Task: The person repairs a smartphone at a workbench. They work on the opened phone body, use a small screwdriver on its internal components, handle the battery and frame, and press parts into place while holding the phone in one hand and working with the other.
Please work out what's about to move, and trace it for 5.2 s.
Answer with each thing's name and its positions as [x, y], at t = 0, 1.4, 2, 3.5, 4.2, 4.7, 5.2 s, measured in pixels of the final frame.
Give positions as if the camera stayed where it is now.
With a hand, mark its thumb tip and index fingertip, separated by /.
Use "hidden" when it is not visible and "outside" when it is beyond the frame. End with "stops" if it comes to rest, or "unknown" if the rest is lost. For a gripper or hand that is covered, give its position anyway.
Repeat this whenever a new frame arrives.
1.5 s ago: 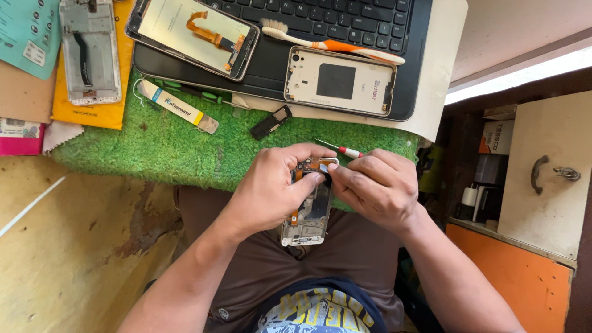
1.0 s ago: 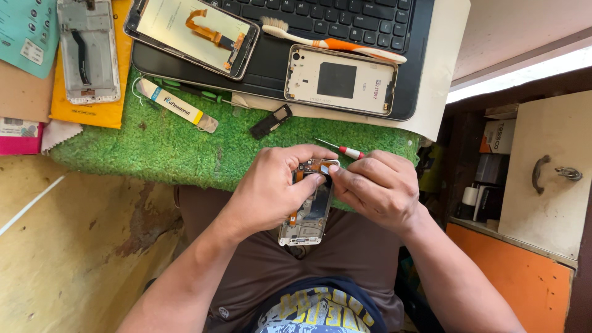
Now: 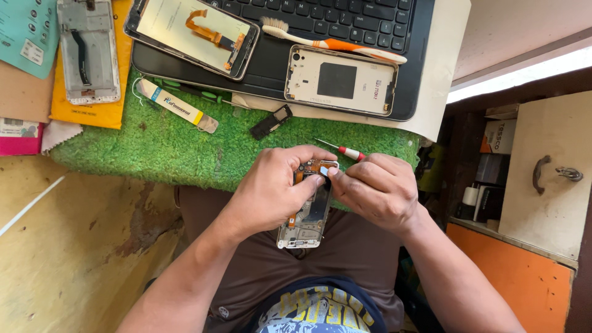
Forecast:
flat metal pry tool: [327, 172] [327, 173] [328, 171] [327, 173] [336, 164] stops
left hand: [319, 180]/[330, 160] [319, 180]/[330, 160] [319, 180]/[330, 160] [321, 180]/[333, 160] [324, 167]/[331, 145] [323, 168]/[332, 144] [321, 171]/[329, 148]
right hand: [331, 175]/[334, 175] [332, 174]/[337, 178] [333, 170]/[339, 177] [333, 173]/[338, 178] [342, 164]/[347, 167] stops

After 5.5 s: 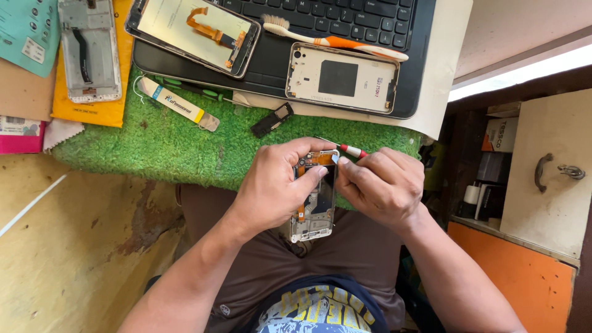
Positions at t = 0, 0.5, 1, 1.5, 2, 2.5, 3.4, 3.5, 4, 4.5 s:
opened smartphone body with orange flex cable: [313, 196] [313, 196] [285, 156] [286, 133] [296, 138] [289, 120] [310, 131] [313, 130] [321, 132] [326, 131]
left hand: [320, 170]/[327, 147] [322, 168]/[329, 143] [285, 128]/[287, 104] [276, 114]/[264, 92] [292, 123]/[274, 101] [273, 106]/[250, 101] [288, 120]/[275, 115] [292, 122]/[280, 116] [301, 127]/[282, 122] [301, 131]/[285, 125]
right hand: [341, 161]/[347, 166] [339, 165]/[344, 169] [344, 146]/[342, 132] [347, 143]/[346, 131] [344, 145]/[354, 143] [323, 192]/[332, 196] [330, 171]/[335, 148] [326, 174]/[330, 156] [331, 172]/[336, 165] [334, 168]/[339, 161]

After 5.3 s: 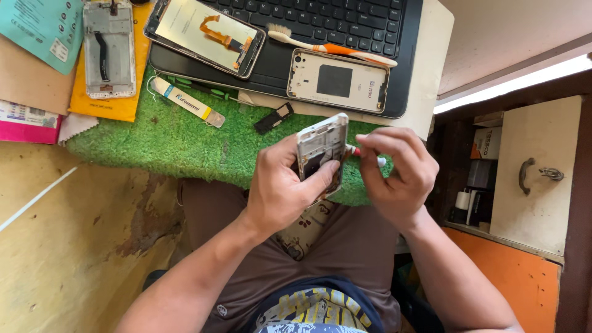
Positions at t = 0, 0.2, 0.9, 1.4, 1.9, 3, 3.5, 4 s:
opened smartphone body with orange flex cable: [321, 155] [320, 153] [340, 169] [339, 168] [310, 155] [327, 171] [329, 175] [318, 178]
left hand: [334, 164]/[332, 148] [335, 165]/[329, 148] [340, 182]/[342, 166] [341, 180]/[342, 157] [331, 163]/[333, 139] [336, 173]/[341, 147] [334, 176]/[342, 155] [326, 174]/[336, 159]
right hand: [364, 145]/[365, 135] [333, 173]/[356, 144] [351, 169]/[357, 161] [354, 173]/[367, 165] [369, 147]/[371, 141] [343, 167]/[355, 150] [353, 165]/[358, 156] [351, 167]/[358, 157]

